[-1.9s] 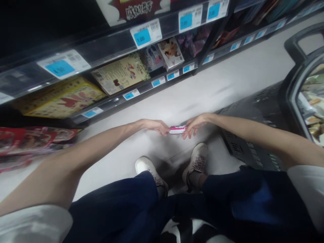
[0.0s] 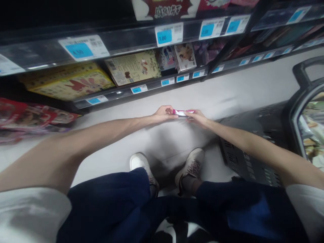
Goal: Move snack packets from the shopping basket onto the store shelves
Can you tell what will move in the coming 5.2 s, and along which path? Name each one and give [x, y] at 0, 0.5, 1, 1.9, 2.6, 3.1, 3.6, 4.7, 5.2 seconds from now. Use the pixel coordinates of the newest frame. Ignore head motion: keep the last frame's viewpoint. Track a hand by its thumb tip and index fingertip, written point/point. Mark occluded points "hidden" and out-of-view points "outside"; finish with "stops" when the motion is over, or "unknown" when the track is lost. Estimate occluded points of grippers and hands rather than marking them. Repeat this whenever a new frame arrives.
small magenta and purple cookie packet: [183, 113] [187, 115] [189, 110] [189, 110] [192, 107] [190, 107] [189, 109] [185, 110] [179, 111]
left hand: [179, 118]/[172, 114] [184, 113]/[182, 106] [185, 109]/[185, 104] [182, 104]/[184, 106] [180, 101]/[184, 104] [180, 103]/[183, 106] [184, 102]/[184, 95] [178, 103]/[176, 103] [175, 116]/[181, 107]
right hand: [183, 112]/[183, 113] [186, 116]/[182, 113] [187, 109]/[183, 107] [186, 106]/[184, 110] [189, 102]/[184, 105] [189, 105]/[184, 107] [186, 103]/[182, 108] [185, 112]/[184, 117] [184, 116]/[182, 108]

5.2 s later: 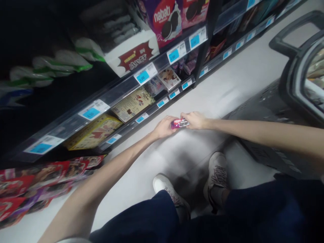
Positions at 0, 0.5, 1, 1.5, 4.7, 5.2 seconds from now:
small magenta and purple cookie packet: [180, 124] [180, 129] [175, 121] [174, 113] hidden hidden
left hand: [178, 130]/[180, 120] [174, 134]/[178, 130] [169, 126]/[175, 121] [170, 120]/[172, 111] outside outside
right hand: [186, 127]/[182, 120] [187, 132]/[183, 125] [182, 128]/[176, 118] [180, 119]/[173, 110] unknown

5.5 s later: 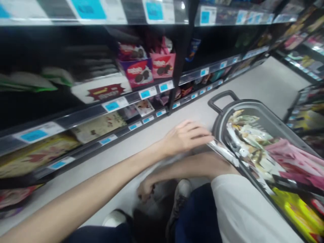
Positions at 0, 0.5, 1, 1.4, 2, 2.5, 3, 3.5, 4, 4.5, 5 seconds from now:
slim white wafer packet: [223, 153] [147, 141] [142, 156] [140, 151] [140, 149] [140, 147] [141, 145] [141, 144] [137, 148] [141, 145] [140, 147]
left hand: [201, 139]/[214, 139] [131, 142]/[140, 139] [133, 158]/[137, 158] [135, 155]/[138, 150] [132, 153]/[133, 151] [130, 154]/[130, 150] [129, 152]/[130, 148] [128, 150]/[130, 146] [123, 150]/[127, 147] [128, 150]/[131, 146] [128, 152]/[131, 148]

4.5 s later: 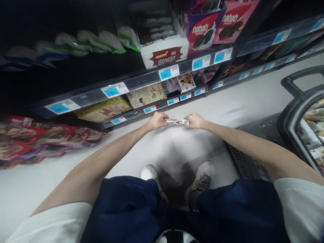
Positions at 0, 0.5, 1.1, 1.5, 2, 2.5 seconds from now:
slim white wafer packet: [177, 122] [176, 122] [176, 128] [177, 131] [176, 128] [177, 127]
left hand: [167, 123]/[169, 120] [166, 124]/[168, 122] [171, 133]/[172, 130] [182, 141]/[181, 134] [176, 134]/[176, 133] [169, 127]/[170, 129]
right hand: [186, 126]/[185, 122] [187, 124]/[186, 123] [180, 129]/[180, 127] [172, 125]/[175, 126] [175, 122]/[178, 119] [182, 129]/[183, 125]

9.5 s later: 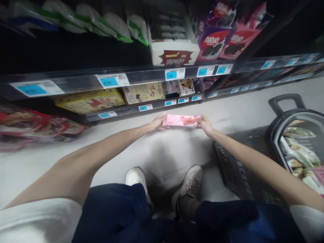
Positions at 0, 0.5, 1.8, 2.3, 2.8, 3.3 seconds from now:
long light pink snack packet: [181, 121] [182, 121] [177, 134] [179, 136] stops
left hand: [167, 114]/[172, 120] [168, 114]/[172, 120] [177, 141]/[179, 135] [178, 139]/[179, 136] [179, 137]/[178, 136] [180, 146]/[178, 135]
right hand: [195, 118]/[195, 118] [194, 117]/[196, 118] [177, 132]/[176, 128] [178, 131]/[179, 133] [176, 131]/[177, 133] unknown

